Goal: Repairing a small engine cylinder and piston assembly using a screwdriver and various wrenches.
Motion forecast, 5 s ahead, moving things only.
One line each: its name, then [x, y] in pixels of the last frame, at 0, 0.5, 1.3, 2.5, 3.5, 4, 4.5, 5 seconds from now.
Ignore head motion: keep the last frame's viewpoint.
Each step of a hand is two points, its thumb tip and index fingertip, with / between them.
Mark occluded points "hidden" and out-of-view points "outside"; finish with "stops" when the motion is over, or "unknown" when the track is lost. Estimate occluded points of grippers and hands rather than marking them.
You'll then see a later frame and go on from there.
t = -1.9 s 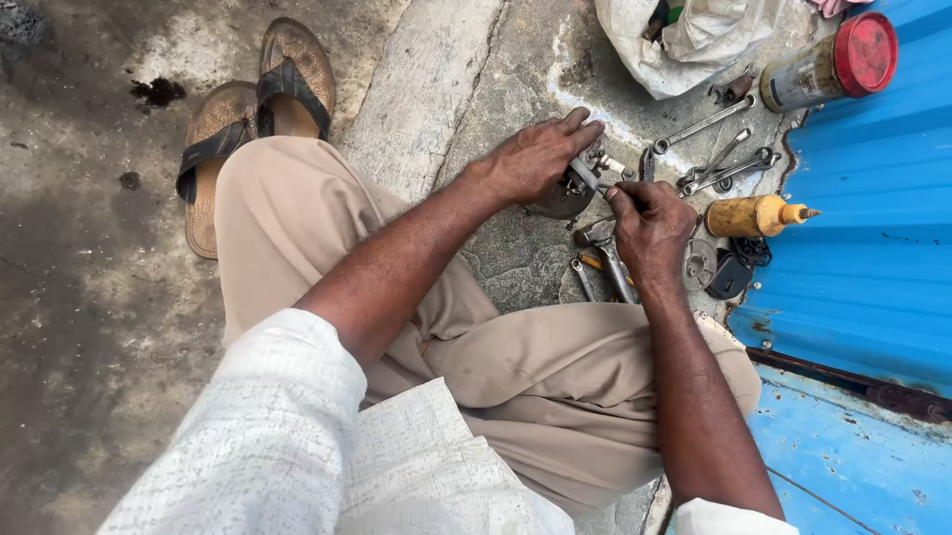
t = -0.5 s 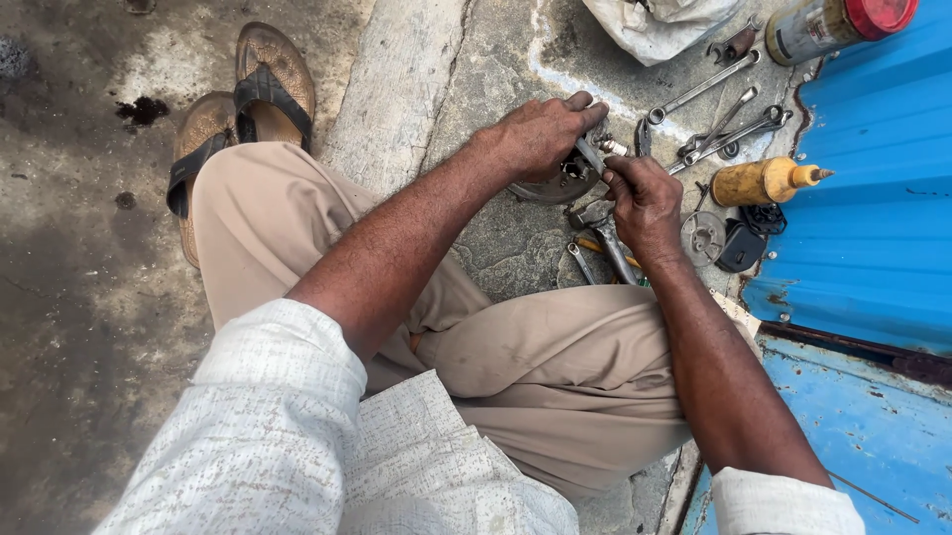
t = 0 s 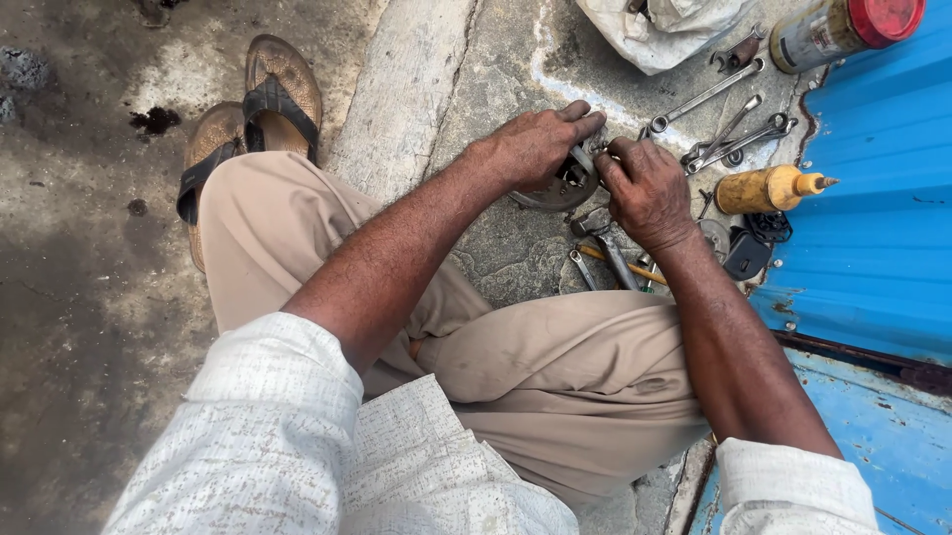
small metal engine assembly: [565, 171] [564, 175] [563, 176] [560, 167] [547, 164] [561, 172] stops
left hand: [549, 177]/[600, 117] [544, 174]/[600, 121] [534, 176]/[605, 127] [529, 159]/[583, 101] [527, 164]/[559, 101] [533, 167]/[580, 109] [531, 164]/[586, 113] [534, 164]/[591, 111]
right hand: [611, 175]/[600, 157] [620, 185]/[623, 191] [612, 180]/[613, 188] [605, 168]/[600, 166] [596, 178]/[590, 163] [607, 188]/[603, 191] [616, 189]/[614, 195] [613, 187]/[612, 191]

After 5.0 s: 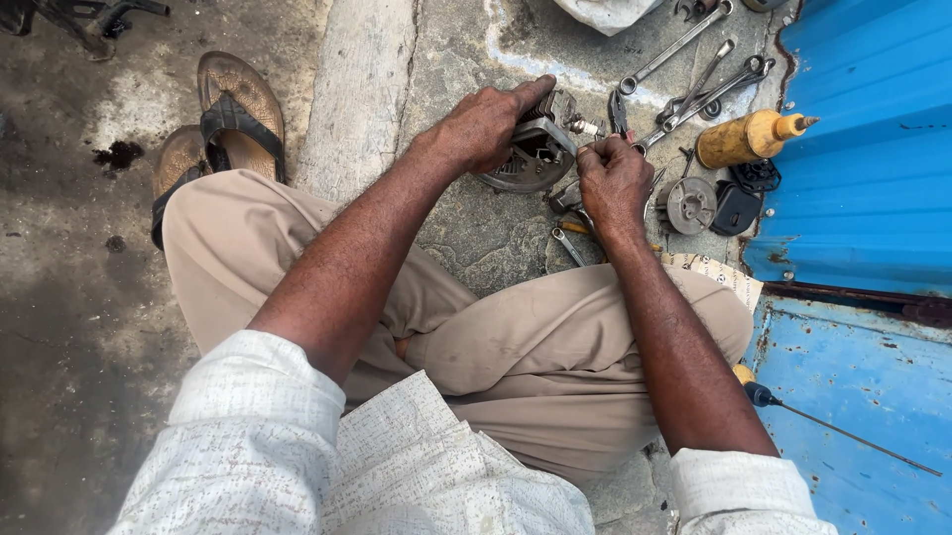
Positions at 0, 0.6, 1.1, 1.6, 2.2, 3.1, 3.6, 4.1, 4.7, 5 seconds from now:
small metal engine assembly: [535, 146] [534, 142] [527, 141] [521, 137] [520, 138] [529, 147] [501, 144] [513, 148] stops
long thin bolt: hidden hidden hidden hidden hidden [572, 139] [578, 140] [545, 150] stops
left hand: [500, 141]/[550, 75] [498, 136]/[543, 74] [502, 138]/[535, 66] [497, 138]/[526, 65] [485, 147]/[502, 68] [530, 137]/[524, 83] [493, 142]/[494, 90] [507, 146]/[508, 92] stops
right hand: [586, 152]/[586, 156] [577, 145]/[577, 141] [578, 145]/[571, 128] [578, 144]/[574, 124] [571, 172]/[564, 164] [588, 148]/[583, 148] [609, 150]/[605, 153] [553, 154]/[549, 156] stops

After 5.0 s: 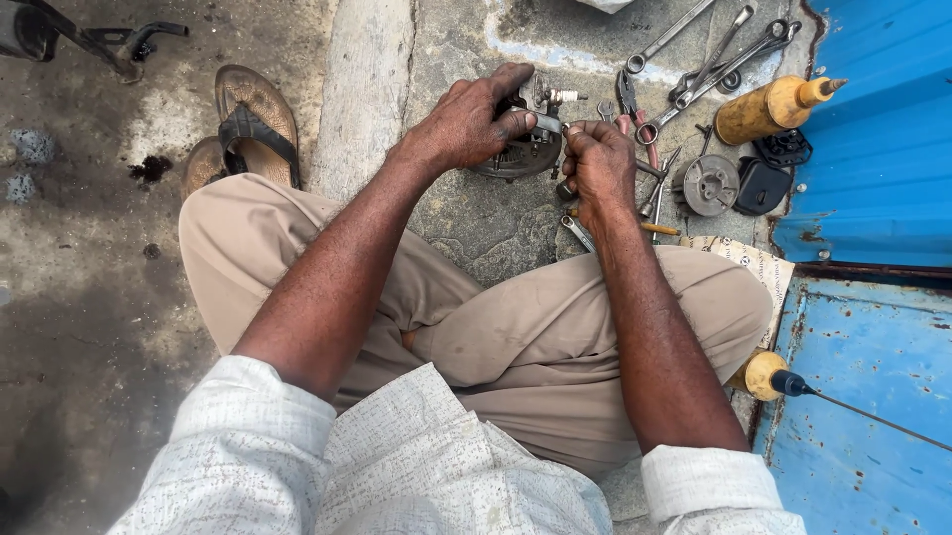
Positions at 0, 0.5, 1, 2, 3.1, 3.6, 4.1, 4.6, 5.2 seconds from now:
small metal engine assembly: [528, 129] [533, 132] [524, 131] [529, 127] [530, 127] [551, 86] [585, 96] stops
long thin bolt: [567, 128] hidden hidden hidden [588, 170] [604, 165] [604, 154] [602, 162] [582, 166]
left hand: [530, 122]/[526, 69] [532, 127]/[528, 72] [523, 132]/[525, 74] [507, 127]/[513, 71] [509, 152]/[513, 80] [564, 125]/[500, 60] [589, 76]/[577, 32] [586, 90]/[573, 37] [578, 98]/[568, 47]
right hand: [569, 131]/[567, 132] [570, 124]/[566, 116] [562, 129]/[554, 112] [576, 126]/[574, 111] [611, 186]/[609, 186] [622, 180]/[620, 182] [612, 164]/[616, 169] [604, 169]/[610, 174] [581, 175]/[588, 175]

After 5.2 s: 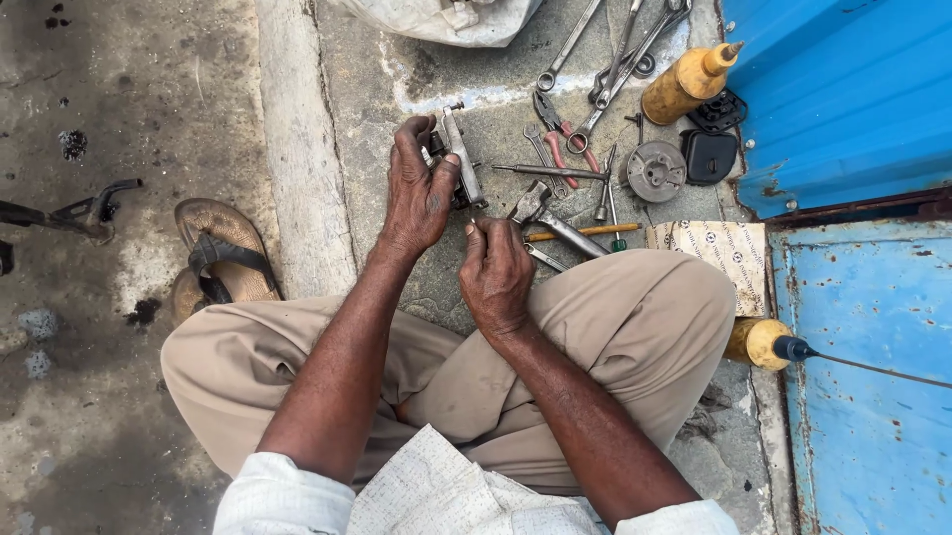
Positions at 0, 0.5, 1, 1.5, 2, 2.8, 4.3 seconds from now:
small metal engine assembly: [457, 158] [450, 161] [450, 163] [451, 164] [452, 163] [448, 162] [452, 180]
long thin bolt: [472, 218] [467, 216] [467, 215] hidden hidden hidden [507, 177]
left hand: [450, 157]/[424, 118] [443, 163]/[422, 126] [439, 166]/[422, 126] [441, 172]/[423, 128] [441, 167]/[425, 126] [443, 164]/[429, 124] [439, 157]/[440, 133]
right hand: [473, 226]/[479, 224] [469, 223]/[474, 223] [468, 223]/[473, 224] [462, 211]/[460, 218] [466, 221]/[474, 230] [469, 216]/[468, 213] [527, 176]/[521, 161]

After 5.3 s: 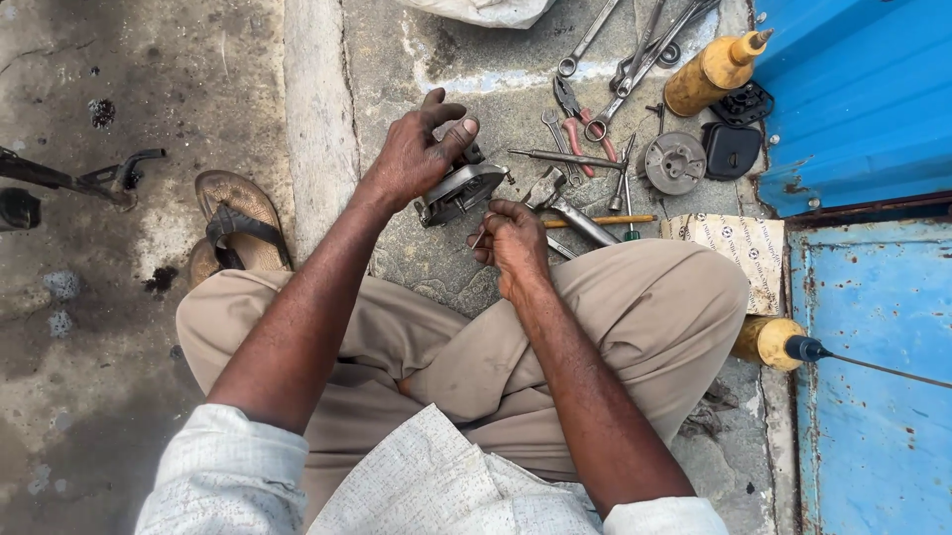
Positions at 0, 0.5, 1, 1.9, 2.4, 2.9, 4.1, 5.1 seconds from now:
long thin bolt: [478, 239] [462, 226] [439, 220] [435, 231] [440, 224] hidden [457, 187] [435, 204]
left hand: [474, 126]/[461, 115] [477, 146]/[463, 145] [468, 167]/[467, 167] [478, 158]/[461, 134] [478, 158]/[462, 143] [477, 156]/[455, 129] [428, 206]/[421, 184] [426, 211]/[422, 185]
right hand: [489, 210]/[489, 204] [461, 233]/[462, 221] [439, 222]/[435, 214] [432, 224]/[430, 225] [434, 225]/[435, 228] [448, 208]/[449, 206] [466, 191]/[470, 189] [441, 223]/[445, 222]

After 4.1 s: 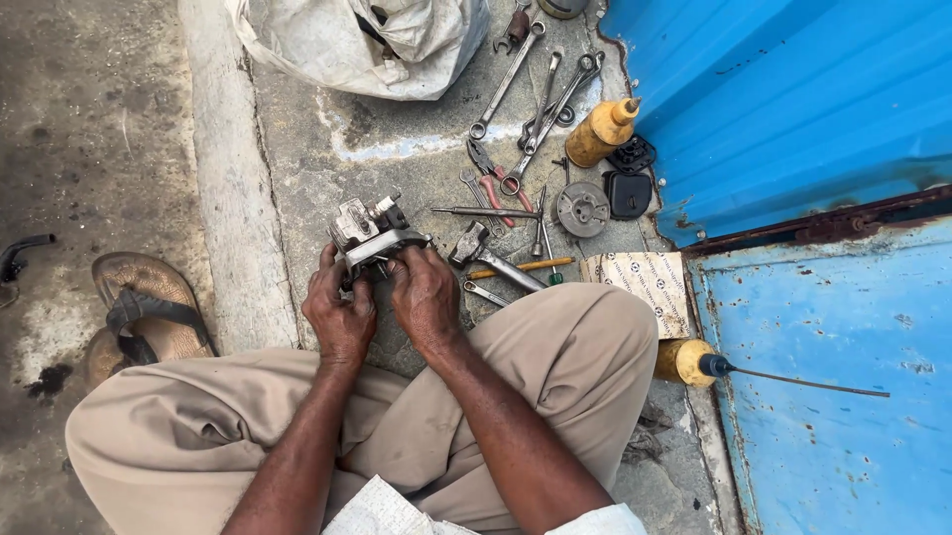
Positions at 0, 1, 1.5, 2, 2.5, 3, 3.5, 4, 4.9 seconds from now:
small metal engine assembly: [375, 238] [369, 240] [374, 240] [380, 239] [377, 237] [369, 232] [365, 232] [356, 226] [356, 226]
long thin bolt: [382, 259] [364, 277] [362, 275] [362, 273] [374, 269] [381, 260] hidden hidden hidden
green-handled screwdriver: [552, 265] [552, 265] [552, 265] [552, 265] [552, 265] [552, 265] [552, 265] [559, 253] [402, 362]
steel punch rod: [488, 211] [488, 211] [488, 211] [488, 211] [488, 211] [488, 211] [479, 204] [498, 196] [416, 209]
left hand: [357, 279]/[347, 258] [357, 282]/[350, 257] [352, 285]/[347, 257] [352, 284]/[349, 258] [360, 284]/[352, 258] [358, 283]/[350, 256] [353, 282]/[342, 255] [358, 283]/[333, 249] [345, 305]/[368, 267]
right hand: [392, 261]/[396, 259] [372, 294]/[377, 292] [360, 290]/[369, 289] [354, 288]/[356, 290] [377, 282]/[384, 286] [406, 270]/[405, 266] [528, 204]/[517, 204] [549, 233]/[560, 223] [373, 322]/[361, 275]

